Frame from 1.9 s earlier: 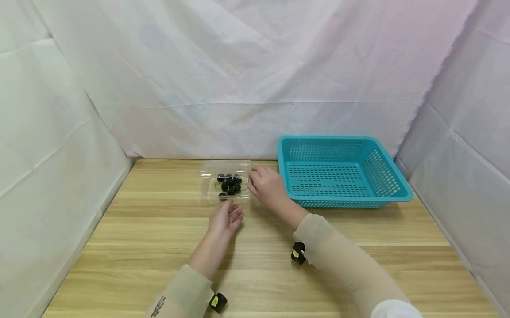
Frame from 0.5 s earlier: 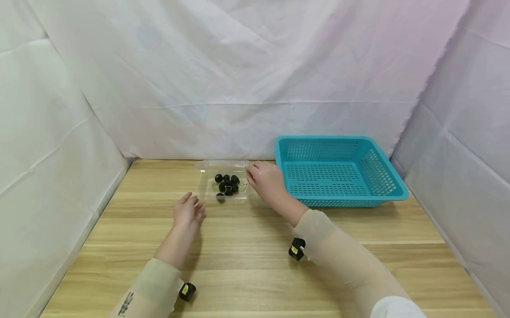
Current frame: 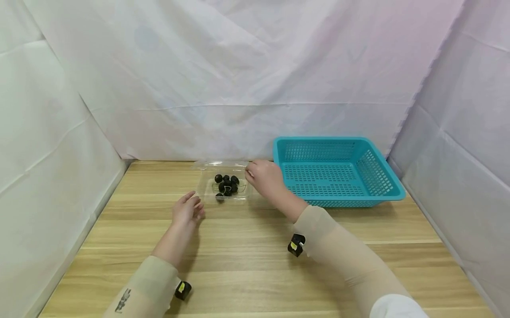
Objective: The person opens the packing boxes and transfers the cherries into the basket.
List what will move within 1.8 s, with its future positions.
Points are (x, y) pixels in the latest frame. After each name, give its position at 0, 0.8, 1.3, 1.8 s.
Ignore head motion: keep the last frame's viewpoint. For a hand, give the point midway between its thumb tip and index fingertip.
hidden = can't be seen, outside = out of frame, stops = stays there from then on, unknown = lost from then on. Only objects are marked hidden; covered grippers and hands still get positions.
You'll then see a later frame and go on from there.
clear plastic clamshell box: (224, 182) (231, 179) (237, 175) (240, 172)
left hand: (194, 195) (202, 194) (209, 190) (214, 185)
right hand: (247, 171) (252, 159) (256, 150) (258, 145)

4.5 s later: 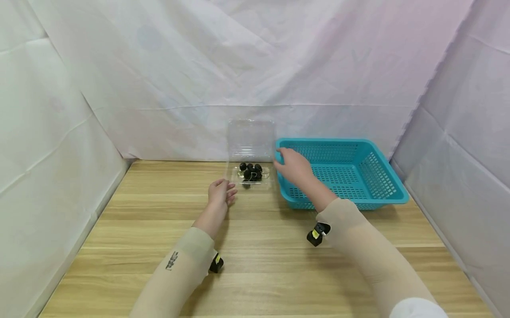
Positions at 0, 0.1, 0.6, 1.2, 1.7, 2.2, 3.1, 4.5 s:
right hand: (275, 155) (275, 159) (285, 173) (288, 187) (293, 202) stops

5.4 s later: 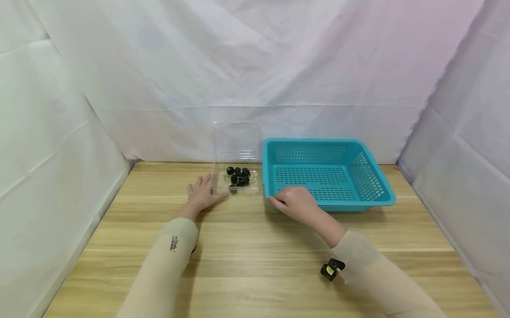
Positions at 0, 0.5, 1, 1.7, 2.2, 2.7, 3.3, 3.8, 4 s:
pair of dark cherries: (235, 186) (235, 186) (235, 186) (235, 186) (237, 186) (237, 183) (244, 177) (253, 173) (255, 170)
right hand: (278, 205) (264, 188) (238, 174) (237, 179) (239, 179) (239, 177) (241, 171) (255, 166) (260, 162)

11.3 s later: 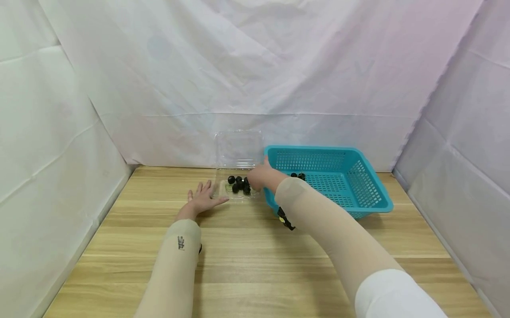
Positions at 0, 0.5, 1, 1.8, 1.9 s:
right hand: (260, 185) (258, 189) (245, 193) stops

